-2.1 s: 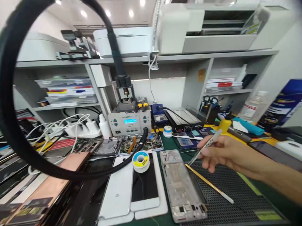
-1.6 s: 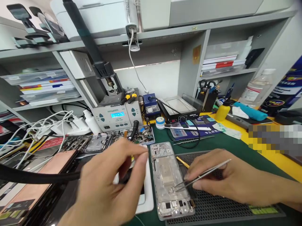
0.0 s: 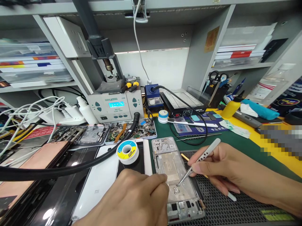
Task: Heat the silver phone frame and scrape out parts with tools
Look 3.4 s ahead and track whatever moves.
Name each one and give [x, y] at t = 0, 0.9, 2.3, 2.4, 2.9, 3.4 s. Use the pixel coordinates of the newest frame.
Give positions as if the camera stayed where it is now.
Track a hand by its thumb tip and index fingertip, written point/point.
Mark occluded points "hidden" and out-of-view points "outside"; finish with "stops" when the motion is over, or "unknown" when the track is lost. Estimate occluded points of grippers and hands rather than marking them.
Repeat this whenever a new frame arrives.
silver metal tweezers: [200, 161] [198, 157] [210, 164] [213, 168] [212, 169] [215, 151]
left hand: [159, 193]/[164, 202] [163, 199]/[168, 198] [170, 180]/[172, 184] [168, 181]/[169, 187] [168, 184]/[169, 189] [185, 183]/[178, 193]
right hand: [188, 164]/[189, 172] [184, 159]/[188, 170] [198, 169]/[196, 171] [199, 177]/[197, 180] [197, 181]/[197, 185] [204, 155]/[198, 159]

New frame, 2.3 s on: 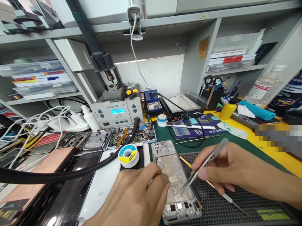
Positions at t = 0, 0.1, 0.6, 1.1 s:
silver metal tweezers: [205, 165] [207, 169] [207, 169] [208, 152]
left hand: [166, 181]/[169, 185] [165, 182]/[167, 188] [165, 184]/[167, 190] [180, 184]/[175, 193]
right hand: [192, 170]/[193, 173] [194, 177]/[194, 181] [193, 181]/[194, 185] [197, 157]/[193, 161]

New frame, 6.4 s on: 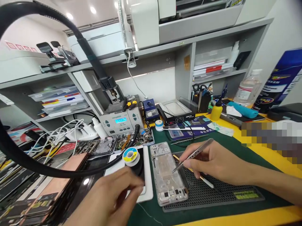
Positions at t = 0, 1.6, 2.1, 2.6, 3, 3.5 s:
silver metal tweezers: [193, 156] [203, 174] [204, 182] [194, 150] [193, 154] [154, 144]
right hand: [181, 162]/[181, 165] [195, 192]/[183, 175] [198, 200]/[186, 184] [180, 156]/[179, 157] [181, 161]/[182, 162] [195, 175]/[209, 173]

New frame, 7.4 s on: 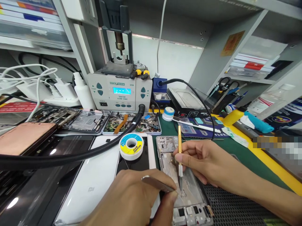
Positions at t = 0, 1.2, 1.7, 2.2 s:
gold-handled craft knife: [180, 156] [173, 157] stops
right hand: [170, 160]/[180, 166] [166, 159]/[178, 168] [165, 157]/[176, 166] [164, 161]/[174, 170]

